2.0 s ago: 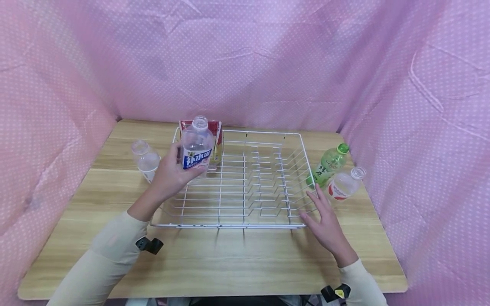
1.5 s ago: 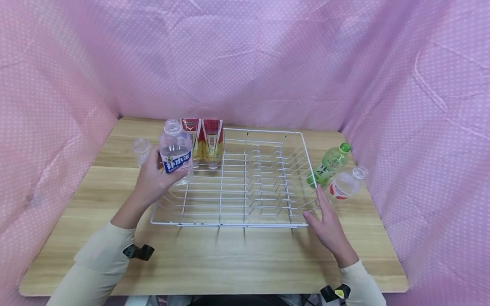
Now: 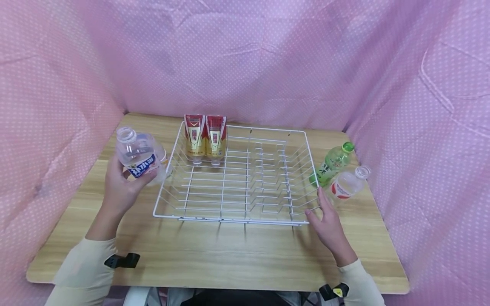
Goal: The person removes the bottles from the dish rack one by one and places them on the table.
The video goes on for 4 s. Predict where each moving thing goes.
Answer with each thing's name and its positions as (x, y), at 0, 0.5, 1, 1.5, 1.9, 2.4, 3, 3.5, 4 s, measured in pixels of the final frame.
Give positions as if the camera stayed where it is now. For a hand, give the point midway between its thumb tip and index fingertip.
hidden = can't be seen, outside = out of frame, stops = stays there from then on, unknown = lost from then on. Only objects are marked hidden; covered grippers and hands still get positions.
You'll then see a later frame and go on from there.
clear bottle with blue label: (139, 159) (127, 163) (136, 166) (138, 175) (138, 180) stops
left hand: (142, 159) (131, 165) (138, 173) (140, 179) (139, 184) (144, 184) (120, 188) (170, 199) (177, 200)
right hand: (313, 200) (313, 200) (313, 200) (313, 200) (313, 200) (313, 198) (298, 185) (265, 163) (236, 149)

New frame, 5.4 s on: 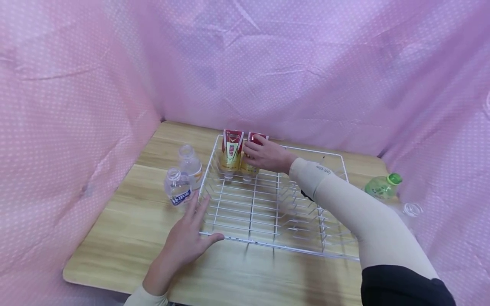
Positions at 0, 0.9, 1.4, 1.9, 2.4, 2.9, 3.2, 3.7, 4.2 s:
bottle with red and gold label: (253, 156) (255, 156) (258, 154) (262, 155) (267, 155) (266, 158) (259, 163) (249, 168) (245, 168)
left hand: (214, 216) (214, 215) (212, 216) (218, 210) (223, 194) (221, 181) (223, 176) (227, 171) (234, 169)
right hand: (250, 158) (253, 159) (255, 156) (262, 156) (268, 153) (266, 158) (262, 162) (253, 167) (248, 171)

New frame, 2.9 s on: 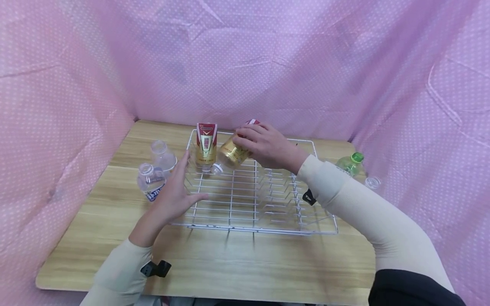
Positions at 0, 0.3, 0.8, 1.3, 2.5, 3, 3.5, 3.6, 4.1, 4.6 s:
bottle with red and gold label: (238, 147) (231, 153) (221, 158) (218, 159) (212, 168) (207, 169) (190, 174) (186, 174) (169, 181) (151, 188)
left hand: (196, 173) (197, 168) (201, 163) (207, 160) (214, 170) (211, 172) (196, 175) (192, 177) (176, 185) (155, 190)
right hand: (238, 147) (234, 152) (225, 157) (221, 161) (213, 168) (213, 167) (217, 171) (217, 171) stops

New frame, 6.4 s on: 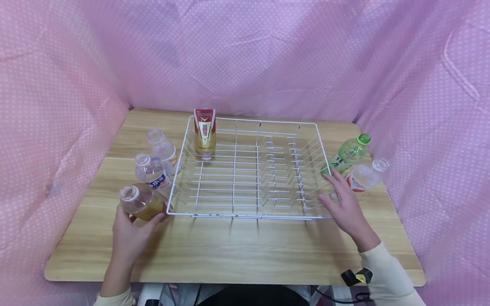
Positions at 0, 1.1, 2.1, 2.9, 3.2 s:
bottle with red and gold label: (145, 202) (152, 197) (155, 201) stops
left hand: (144, 206) (144, 200) (177, 159) (206, 128) (206, 130)

